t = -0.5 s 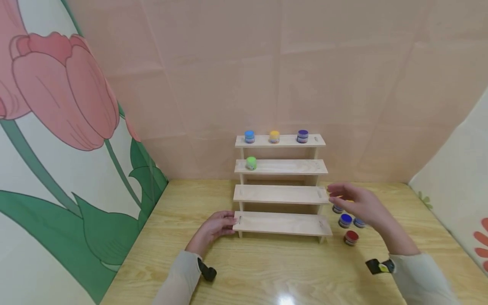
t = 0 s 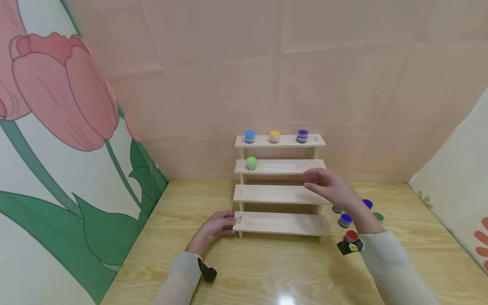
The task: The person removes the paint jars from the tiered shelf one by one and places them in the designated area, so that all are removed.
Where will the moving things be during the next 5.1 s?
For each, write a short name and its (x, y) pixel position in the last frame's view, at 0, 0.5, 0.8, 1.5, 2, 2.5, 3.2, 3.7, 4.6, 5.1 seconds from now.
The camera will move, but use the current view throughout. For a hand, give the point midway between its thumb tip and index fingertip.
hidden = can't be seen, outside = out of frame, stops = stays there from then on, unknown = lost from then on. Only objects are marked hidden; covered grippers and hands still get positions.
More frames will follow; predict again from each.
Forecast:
light green paint jar: (252, 163) (252, 163) (252, 163) (252, 163) (251, 162) (250, 162) (261, 166) (273, 172) (305, 187) (319, 196)
right hand: (313, 181) (289, 170) (281, 165) (265, 160) (259, 160) (257, 161) (267, 165) (279, 171) (311, 185) (326, 193)

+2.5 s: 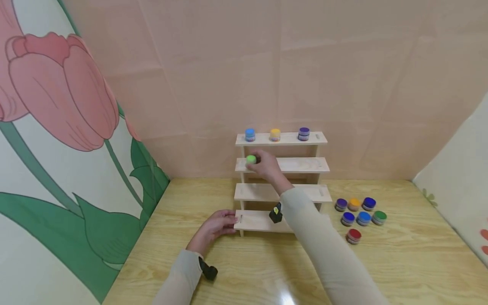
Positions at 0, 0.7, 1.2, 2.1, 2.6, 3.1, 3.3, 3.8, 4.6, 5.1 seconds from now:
light green paint jar: (251, 161) (262, 165) (274, 171) (306, 186) (321, 195) (339, 203) (346, 206) (363, 216) (370, 228) (372, 232)
right hand: (258, 160) (268, 163) (280, 170) (312, 183) (327, 192) (345, 200) (353, 203) (370, 212) (377, 224) (378, 229)

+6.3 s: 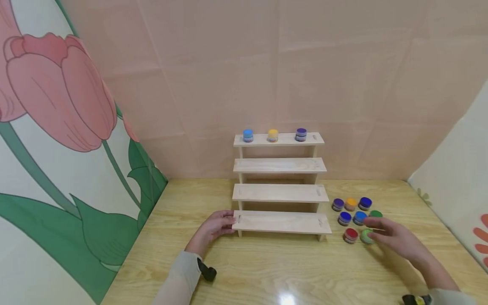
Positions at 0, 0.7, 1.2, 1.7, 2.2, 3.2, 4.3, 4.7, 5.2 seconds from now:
purple-lidded paint jar: (301, 135) (301, 135) (301, 135) (301, 135) (301, 135) (301, 135) (304, 134) (316, 135) (334, 147)
right hand: (375, 227) (361, 192) (344, 168) (331, 148) (322, 134) (312, 128) (309, 132) (320, 133) (338, 145)

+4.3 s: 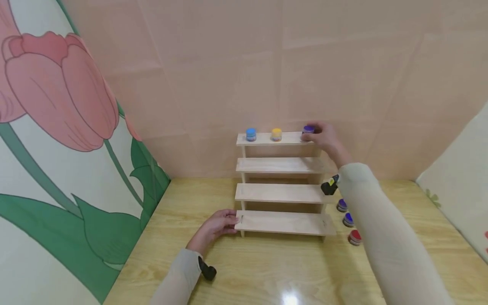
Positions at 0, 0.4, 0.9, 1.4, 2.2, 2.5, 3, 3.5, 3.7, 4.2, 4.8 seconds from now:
purple-lidded paint jar: (308, 133) (321, 134) (340, 147) (351, 162) (370, 187) (379, 196) (391, 211) (397, 223) (399, 226) (398, 233) (394, 234)
right hand: (313, 131) (325, 132) (344, 145) (356, 161) (377, 185) (385, 193) (397, 209) (403, 220) (405, 224) (404, 231) (400, 231)

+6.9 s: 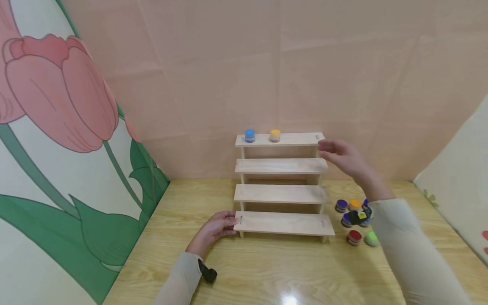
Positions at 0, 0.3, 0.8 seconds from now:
right hand: (328, 148) (317, 143) unknown

